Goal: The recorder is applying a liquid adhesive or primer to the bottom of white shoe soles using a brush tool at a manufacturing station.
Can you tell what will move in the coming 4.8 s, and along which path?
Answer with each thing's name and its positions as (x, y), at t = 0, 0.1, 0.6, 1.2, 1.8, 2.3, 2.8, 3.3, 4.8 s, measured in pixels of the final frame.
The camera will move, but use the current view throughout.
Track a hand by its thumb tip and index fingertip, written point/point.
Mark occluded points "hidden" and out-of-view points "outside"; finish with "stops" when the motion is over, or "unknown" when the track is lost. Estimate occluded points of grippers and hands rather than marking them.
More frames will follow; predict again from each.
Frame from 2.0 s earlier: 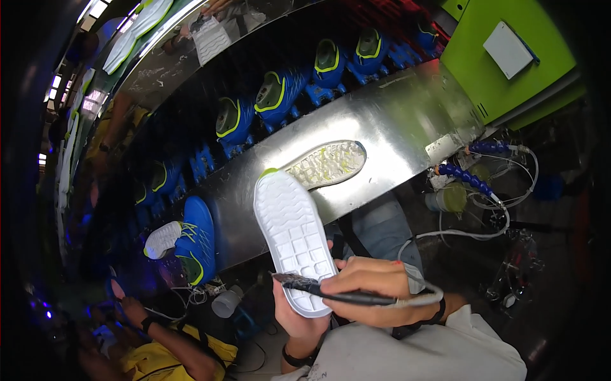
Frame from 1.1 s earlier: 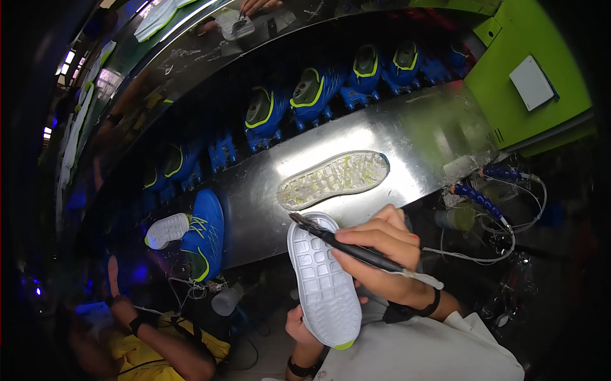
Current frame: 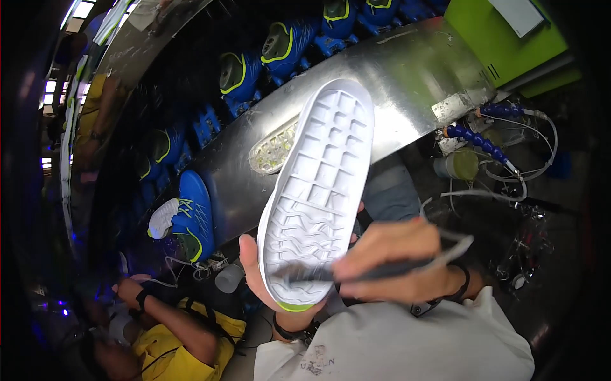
black glue brush with tube: (353, 272) (356, 326) (315, 338) (321, 240) (430, 190) (431, 185) (337, 230) (286, 332) (283, 337)
white sole with lime toe: (317, 195) (318, 205) (377, 221) (267, 190) hidden hidden hidden hidden hidden
white sole with lime toe: hidden hidden hidden hidden outside (148, 5) (291, 253) (254, 242) (251, 245)
left hand: (236, 233)/(303, 181) (228, 257)/(296, 193) (150, 353)/(165, 355) (212, 227)/(266, 173) outside (179, 85)/(107, 66) (301, 303)/(315, 261) (241, 277)/(269, 238) (229, 278)/(255, 237)
right hand: (357, 312)/(338, 290) (359, 336)/(339, 330) (318, 346)/(301, 331) (315, 222)/(310, 205) (426, 214)/(427, 186) (432, 199)/(434, 177) (331, 234)/(327, 212) (289, 333)/(274, 323) (279, 341)/(261, 330)

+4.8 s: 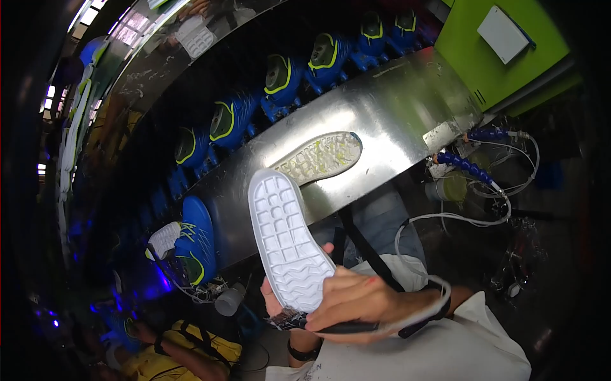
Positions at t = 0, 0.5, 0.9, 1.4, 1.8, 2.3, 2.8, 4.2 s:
black glue brush with tube: (329, 326) (375, 328) (339, 349) (348, 221) (349, 287) (395, 212) (379, 228) (319, 291)
white sole with lime toe: (289, 243) (324, 232) (367, 249) (285, 221) (273, 178) outside stops
white sole with lime toe: outside outside outside outside outside outside (294, 251) (235, 281)
left hand: (260, 279)/(289, 237) (247, 266)/(297, 226) (236, 296)/(285, 269) (223, 256)/(268, 212) (204, 230)/(260, 168) (127, 19)/(133, 27) (310, 294)/(307, 257) (200, 303)/(232, 264)
right hand: (322, 332)/(310, 320) (385, 337)/(374, 333) (339, 356)/(322, 344) (337, 229)/(335, 214) (325, 295)/(310, 281) (396, 224)/(395, 210) (368, 240)/(373, 221) (318, 307)/(312, 288)

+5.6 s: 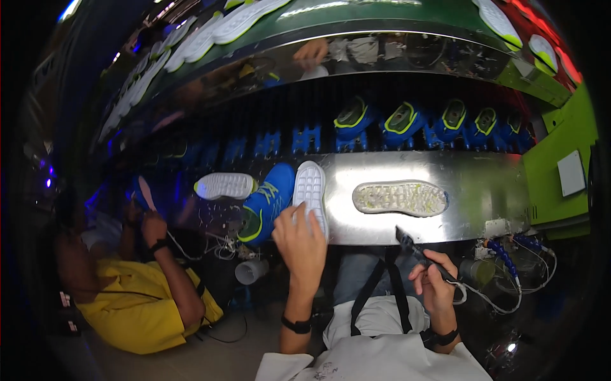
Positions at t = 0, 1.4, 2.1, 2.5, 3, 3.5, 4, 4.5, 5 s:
black glue brush with tube: (424, 258) (458, 232) (441, 245) (420, 267) (354, 306) (368, 318) (407, 271) (373, 260) (379, 302)
white sole with lime toe: (309, 198) (292, 214) stops
white sole with lime toe: (250, 19) (250, 19) (262, 103) (347, 267) (335, 260) (391, 267) (356, 261) (339, 279) (368, 244)
left hand: (312, 213)/(306, 205) (343, 124)/(343, 124) (261, 164)/(240, 152) (350, 309)/(355, 281) (304, 290)/(339, 275) (352, 254)/(377, 263) (305, 265)/(354, 256) (284, 290)/(305, 279) (308, 244)/(364, 234)
right hand: (432, 264)/(423, 253) (482, 240)/(463, 223) (440, 256)/(446, 242) (409, 275)/(419, 257) (352, 315)/(354, 298) (367, 335)/(364, 321) (399, 279)/(409, 261) (357, 274)/(362, 260) (363, 332)/(364, 311)

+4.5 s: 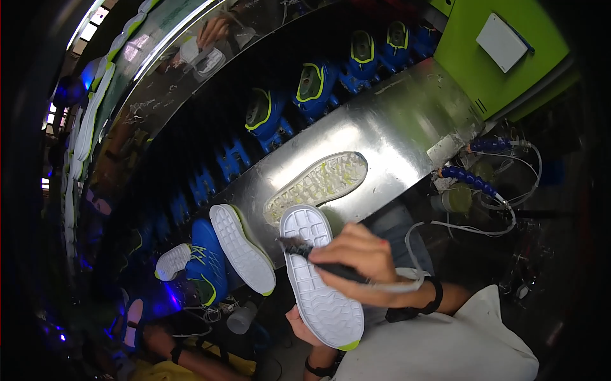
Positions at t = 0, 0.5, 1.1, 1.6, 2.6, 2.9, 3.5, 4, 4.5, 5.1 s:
black glue brush with tube: (327, 262) (355, 301) (345, 332) (357, 319) (352, 252) (296, 270) (342, 340) (344, 286) (317, 286) (328, 333)
white sole with lime toe: (321, 278) (307, 253) (297, 256) (255, 194) hidden hidden hidden hidden hidden hidden
white sole with lime toe: (80, 126) (80, 126) (80, 126) (80, 126) (293, 272) (305, 294) (312, 250) (273, 293) (305, 298) (284, 276)
left hand: (281, 313)/(293, 294) (260, 277)/(308, 236) (237, 297)/(288, 260) (215, 241)/(265, 164) (310, 311)/(307, 273) (293, 324)/(317, 300) (282, 273)/(322, 254) (242, 314)/(263, 280) (286, 321)/(296, 291) (254, 295)/(287, 258)
right hand: (319, 282)/(313, 270) (357, 334)/(342, 319) (345, 329)/(329, 308) (361, 303)/(351, 295) (355, 266)/(353, 245) (295, 286)/(286, 272) (341, 341)/(327, 336) (339, 303)/(334, 287) (308, 288)/(302, 273) (325, 336)/(313, 326)

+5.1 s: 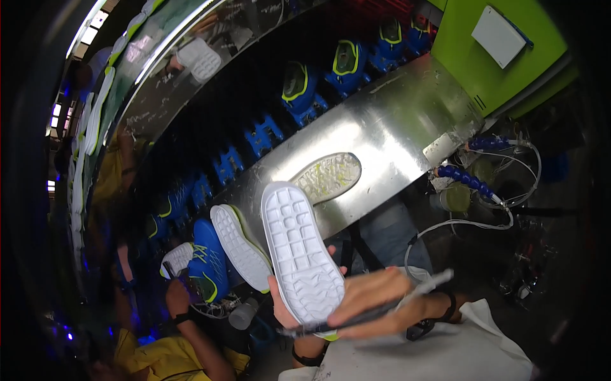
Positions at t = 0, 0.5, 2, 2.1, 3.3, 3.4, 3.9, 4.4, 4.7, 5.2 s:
black glue brush with tube: (346, 320) (399, 299) (381, 216) (380, 216) (314, 341) (321, 320) (328, 330) (267, 289) (289, 324) (279, 280)
white sole with lime toe: (302, 257) (318, 261) hidden hidden hidden hidden hidden hidden hidden hidden
white sole with lime toe: hidden hidden (93, 106) (97, 104) (265, 276) (266, 270) (233, 273) (280, 287) (276, 276) (299, 286)
left hand: (267, 277)/(305, 239) (266, 272)/(317, 241) (99, 130)/(92, 132) (97, 132)/(94, 134) (263, 302)/(293, 271) (263, 292)/(297, 260) (233, 292)/(254, 269) (270, 316)/(287, 284) (268, 314)/(287, 279) (274, 316)/(297, 278)
right hand: (342, 323)/(331, 311) (390, 325)/(374, 312) (382, 227)/(383, 215) (381, 228)/(382, 214) (313, 338)/(303, 331) (324, 335)/(313, 325) (334, 337)/(323, 330) (273, 288)/(264, 277) (291, 320)/(278, 313) (284, 282)/(276, 270)

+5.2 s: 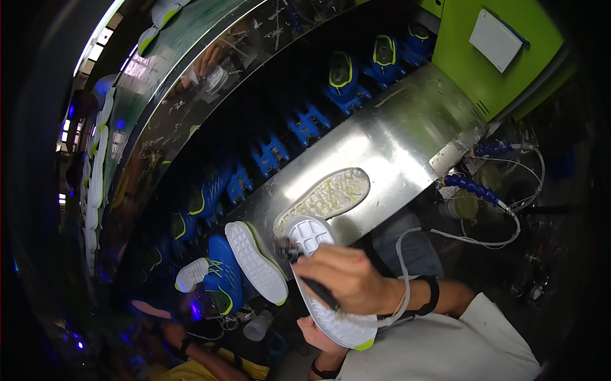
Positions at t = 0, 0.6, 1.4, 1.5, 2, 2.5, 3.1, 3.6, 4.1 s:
black glue brush with tube: (310, 276) (359, 348) (348, 258) (328, 330) (397, 237) (358, 239) (309, 270) (338, 318) (366, 338)
white sole with lime toe: (329, 284) (318, 263) (277, 275) (267, 276) outside outside hidden hidden hidden
white sole with lime toe: (94, 175) (94, 175) (94, 175) (94, 175) (94, 175) (116, 220) (322, 297) (299, 268) (254, 288)
left hand: (301, 320)/(325, 279) (267, 294)/(310, 247) (254, 294)/(290, 250) (251, 292)/(285, 245) (167, 65)/(162, 51) (126, 252)/(111, 252) (309, 327)/(332, 303) (275, 300)/(306, 267) (250, 323)/(275, 296)
right hand: (315, 279)/(308, 266) (358, 343)/(348, 332) (344, 302)/(338, 285) (327, 309)/(317, 301) (395, 262)/(398, 246) (361, 253)/(359, 236) (306, 286)/(297, 274) (339, 338)/(326, 326) (363, 349)/(351, 341)

